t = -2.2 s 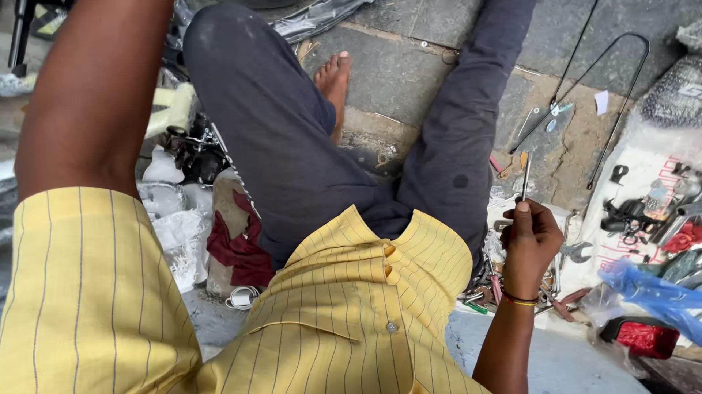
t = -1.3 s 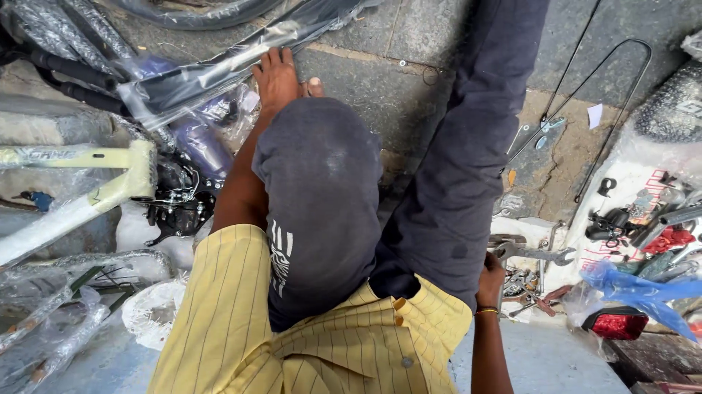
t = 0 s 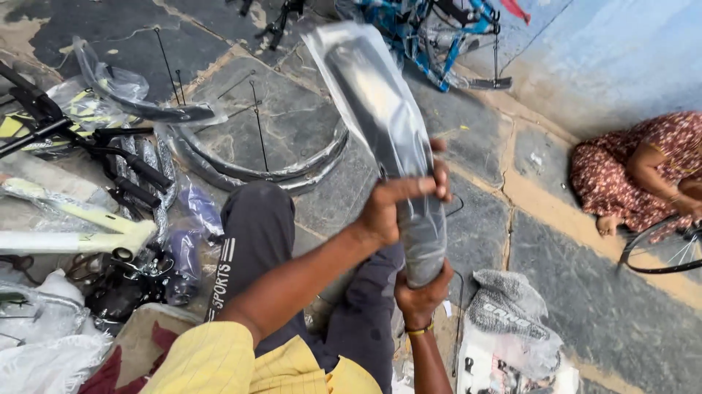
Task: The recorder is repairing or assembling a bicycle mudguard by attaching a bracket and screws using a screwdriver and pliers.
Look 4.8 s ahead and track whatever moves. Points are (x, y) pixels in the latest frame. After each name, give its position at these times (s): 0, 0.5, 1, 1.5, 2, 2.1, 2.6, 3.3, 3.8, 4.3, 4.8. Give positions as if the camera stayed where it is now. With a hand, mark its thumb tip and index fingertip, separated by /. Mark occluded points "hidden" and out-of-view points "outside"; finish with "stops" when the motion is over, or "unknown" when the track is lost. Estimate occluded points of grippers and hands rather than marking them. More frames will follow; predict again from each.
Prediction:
plastic-wrapped black mudguard: (389, 137) (378, 142) (428, 197) (447, 173) (425, 204) (423, 212) (452, 248) (505, 276) (488, 274) (522, 268) (397, 237)
pink-handled screwdriver: hidden hidden outside outside outside outside outside outside outside outside (511, 367)
left hand: (427, 190)/(441, 153) (396, 172)/(421, 135) (414, 248)/(421, 221) (415, 208)/(398, 163) (412, 209)/(410, 199) (393, 210)/(390, 206) (391, 255)/(391, 249) (384, 233)/(384, 233) (369, 229)/(371, 226) (387, 236)/(388, 232) (376, 233)/(375, 235)
right hand: (405, 269)/(441, 257) (432, 266)/(468, 258) (479, 272)/(506, 259) (503, 282)/(546, 262) (383, 257)/(385, 241) (398, 252)/(399, 242) (388, 272)/(390, 259) (422, 384)/(426, 386) outside outside (487, 369)/(496, 342)

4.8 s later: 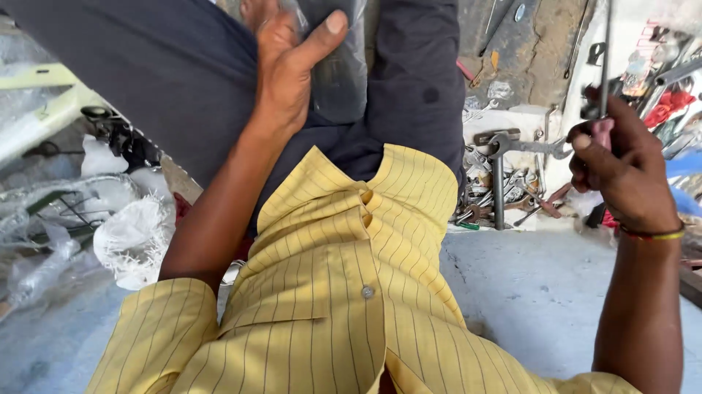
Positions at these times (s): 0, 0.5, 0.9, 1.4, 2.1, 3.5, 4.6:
plastic-wrapped black mudguard: (338, 60) (322, 67) (315, 83) (339, 71) (374, 53) (382, 60) (413, 39)
pink-handled screwdriver: (603, 104) (461, 132) (438, 102) (570, 113) hidden hidden (474, 194)
red-handled pliers: (465, 71) hidden hidden hidden hidden (506, 61) (540, 55)
left hand: (329, 20)/(334, 17) (316, 36)/(330, 56) (314, 35)/(325, 40) unknown
right hand: (569, 151)/(588, 103) (494, 173)/(483, 149) (475, 135)/(467, 115) (558, 119)/(560, 110) (446, 68)/(452, 70) (506, 115)/(486, 78) (529, 109)/(534, 75)

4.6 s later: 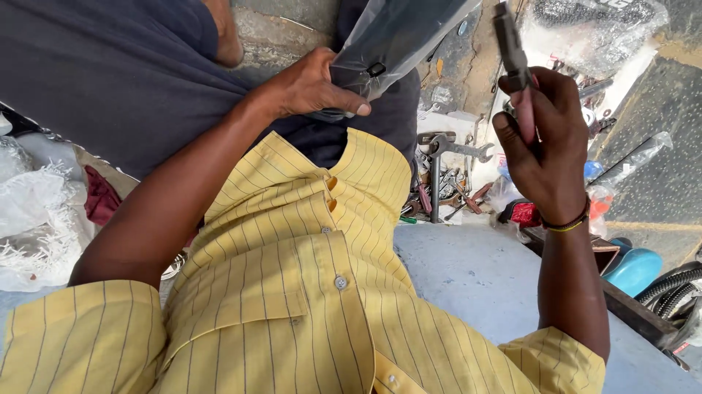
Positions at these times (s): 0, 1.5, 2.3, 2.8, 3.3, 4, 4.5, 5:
plastic-wrapped black mudguard: (395, 38) (302, 4) (300, 16) (566, 62) (592, 40) outside outside (382, 26)
red-handled pliers: (516, 66) (595, 64) (585, 58) (639, 104) (651, 79) (668, 33) hidden hidden
left hand: (365, 112)/(367, 91) (429, 54)/outside (426, 44)/outside (499, 104)/(502, 92) (523, 86)/(545, 54) (573, 49)/(577, 22) (406, 134)/(412, 102) (381, 96)/(381, 69)
right hand: (498, 115)/(505, 85) (594, 91)/outside (617, 112)/outside (676, 130)/(691, 71) (683, 90)/(691, 57) (697, 12)/outside outside (507, 34)/(505, 44)

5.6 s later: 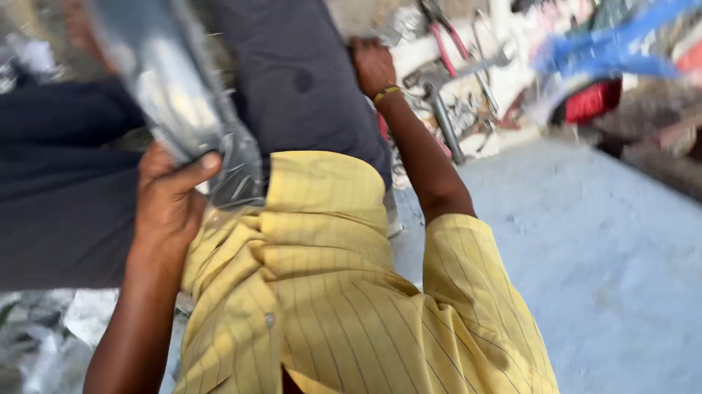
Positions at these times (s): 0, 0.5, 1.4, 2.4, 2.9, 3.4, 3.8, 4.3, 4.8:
plastic-wrapped black mudguard: (175, 98) (224, 105) (236, 91) (233, 78) (251, 57) (254, 51) (249, 59) (232, 82) (238, 105)
small silver bracket: hidden hidden hidden hidden hidden hidden (359, 74) (288, 144) (228, 173)
long dark screw: hidden hidden (210, 158) (210, 142) (251, 111) stops
small silver bolt: hidden hidden hidden hidden hidden hidden hidden (288, 139) (225, 174)
left hand: (222, 158)/(208, 121) (205, 145)/(206, 124) (229, 157)/(216, 138) (226, 162)/(215, 139) (257, 135)/(248, 112) (265, 111)/(234, 95) (261, 136)/(215, 77) (218, 150)/(168, 114) (226, 185)/(221, 170)
right hand: (361, 62)/(360, 44) (384, 30)/(385, 11) (223, 166)/(205, 167) (217, 154)/(193, 148) outside outside (365, 56)/(365, 58) (301, 154)/(298, 154) (243, 189)/(245, 185)

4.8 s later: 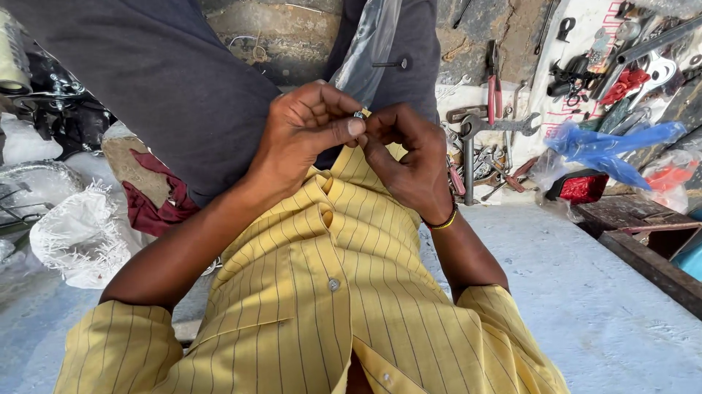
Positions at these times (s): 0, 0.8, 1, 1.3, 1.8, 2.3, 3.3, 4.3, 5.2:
plastic-wrapped black mudguard: (367, 49) (367, 49) (367, 49) (367, 49) (367, 49) (367, 49) (367, 49) (367, 49) (356, 70)
small silver bracket: (361, 115) (362, 112) (363, 111) (365, 110) (368, 109) (372, 114) (372, 111) (368, 108) (426, 85)
left hand: (358, 126)/(356, 110) (353, 122)/(352, 117) (354, 121)/(353, 116) (357, 120)/(357, 116) (360, 121)/(359, 116) (367, 125)/(363, 122) (364, 122)/(364, 118) (360, 112)/(345, 83) (373, 60)/(350, 37)
right hand: (364, 137)/(371, 132) (371, 126)/(371, 129) (366, 121)/(367, 127) (373, 119)/(367, 126) (371, 124)/(369, 121) (392, 112)/(384, 120) (387, 113)/(383, 110) (368, 120)/(379, 118) (431, 87)/(441, 83)

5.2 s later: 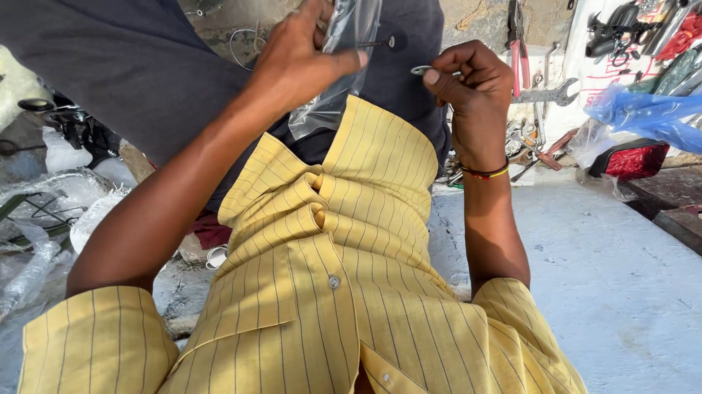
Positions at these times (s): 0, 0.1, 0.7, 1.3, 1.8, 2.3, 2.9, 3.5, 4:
plastic-wrapped black mudguard: (342, 60) (346, 48) (352, 52) (348, 60) (354, 52) (358, 56) (360, 51) (372, 47) (364, 44)
small silver bracket: (422, 70) (409, 72) (353, 107) (457, 55) (348, 99) (347, 90) (354, 74) (366, 71) (361, 72)
left hand: (361, 48)/(335, 23) (358, 64)/(343, 35) (356, 94)/(356, 69) (352, 110)/(351, 87) (358, 108)/(356, 83) (358, 114)/(359, 85) (330, 74)/(331, 60) (363, 88)/(375, 69) (332, 69)/(354, 65)
right hand: (428, 72)/(439, 67) (416, 72)/(424, 67) (368, 105)/(368, 93) (460, 59)/(464, 46) (354, 104)/(359, 102) (359, 89)/(390, 47) (369, 74)/(368, 54) (378, 74)/(374, 52) (375, 75)/(372, 54)

